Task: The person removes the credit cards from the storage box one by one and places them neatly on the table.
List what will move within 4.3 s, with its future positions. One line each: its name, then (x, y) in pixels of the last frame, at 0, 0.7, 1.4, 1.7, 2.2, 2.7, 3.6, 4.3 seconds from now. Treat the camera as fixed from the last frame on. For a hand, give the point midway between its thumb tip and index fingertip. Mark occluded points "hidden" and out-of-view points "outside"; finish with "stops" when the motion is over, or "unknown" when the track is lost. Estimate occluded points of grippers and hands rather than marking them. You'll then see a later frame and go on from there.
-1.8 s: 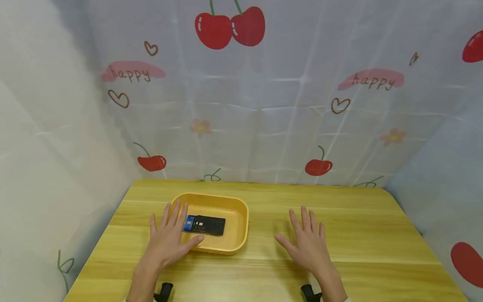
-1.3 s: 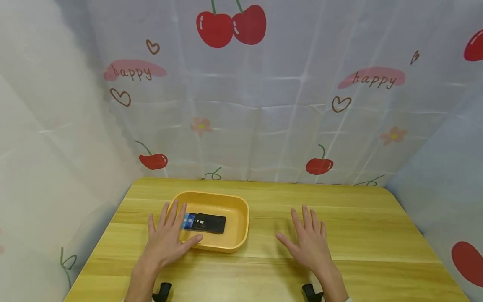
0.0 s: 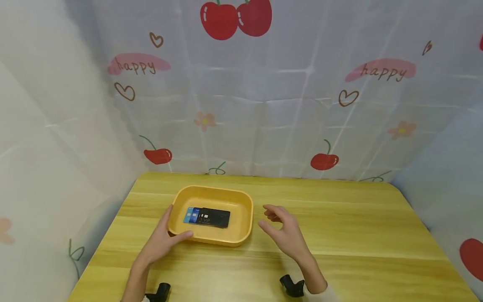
right hand: (262, 214) (232, 206) (214, 212) (212, 213) (211, 214) (213, 217) (213, 215) (213, 212)

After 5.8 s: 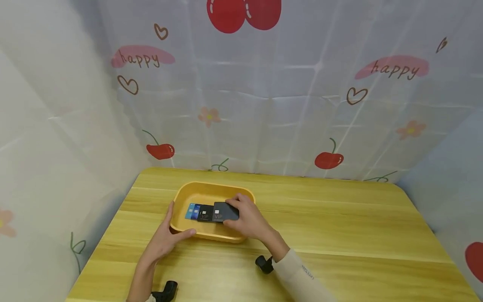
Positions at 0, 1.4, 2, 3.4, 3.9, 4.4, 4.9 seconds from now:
black credit card: (226, 212) (256, 217) (268, 216) (271, 216) stops
right hand: (225, 211) (253, 217) (265, 217) (271, 216) stops

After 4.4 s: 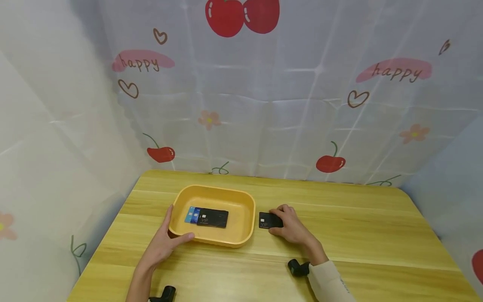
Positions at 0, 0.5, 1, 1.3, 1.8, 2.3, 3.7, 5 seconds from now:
right hand: (271, 220) (270, 220) (273, 212) (270, 206) (259, 208) (245, 211) (218, 211) (209, 212)

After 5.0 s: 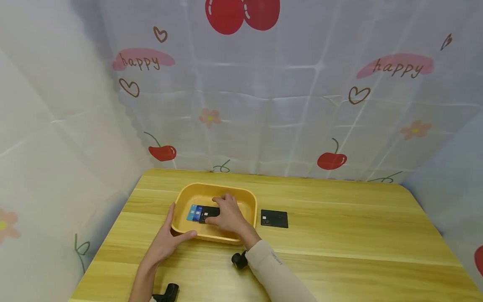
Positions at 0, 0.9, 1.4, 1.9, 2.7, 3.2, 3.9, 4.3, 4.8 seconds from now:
right hand: (210, 210) (213, 216) (214, 217) (213, 217) (212, 215) (212, 214) (212, 213) (215, 213) (221, 216)

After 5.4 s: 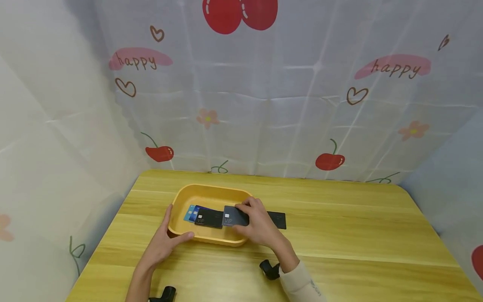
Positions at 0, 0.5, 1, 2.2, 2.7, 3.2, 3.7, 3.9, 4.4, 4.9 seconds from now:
black credit card: (236, 216) (245, 216) (256, 216) (285, 221) (294, 224) (298, 224) stops
right hand: (235, 216) (244, 215) (255, 217) (284, 222) (294, 224) (297, 223) stops

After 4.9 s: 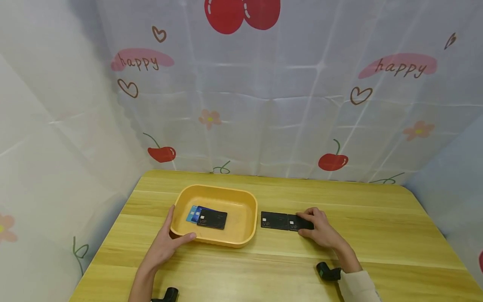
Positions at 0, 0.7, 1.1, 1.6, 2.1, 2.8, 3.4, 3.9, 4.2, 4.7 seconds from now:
right hand: (300, 222) (299, 222) (298, 220) (301, 217) (296, 207) (281, 206) (268, 207) (254, 207) (246, 207) (233, 211)

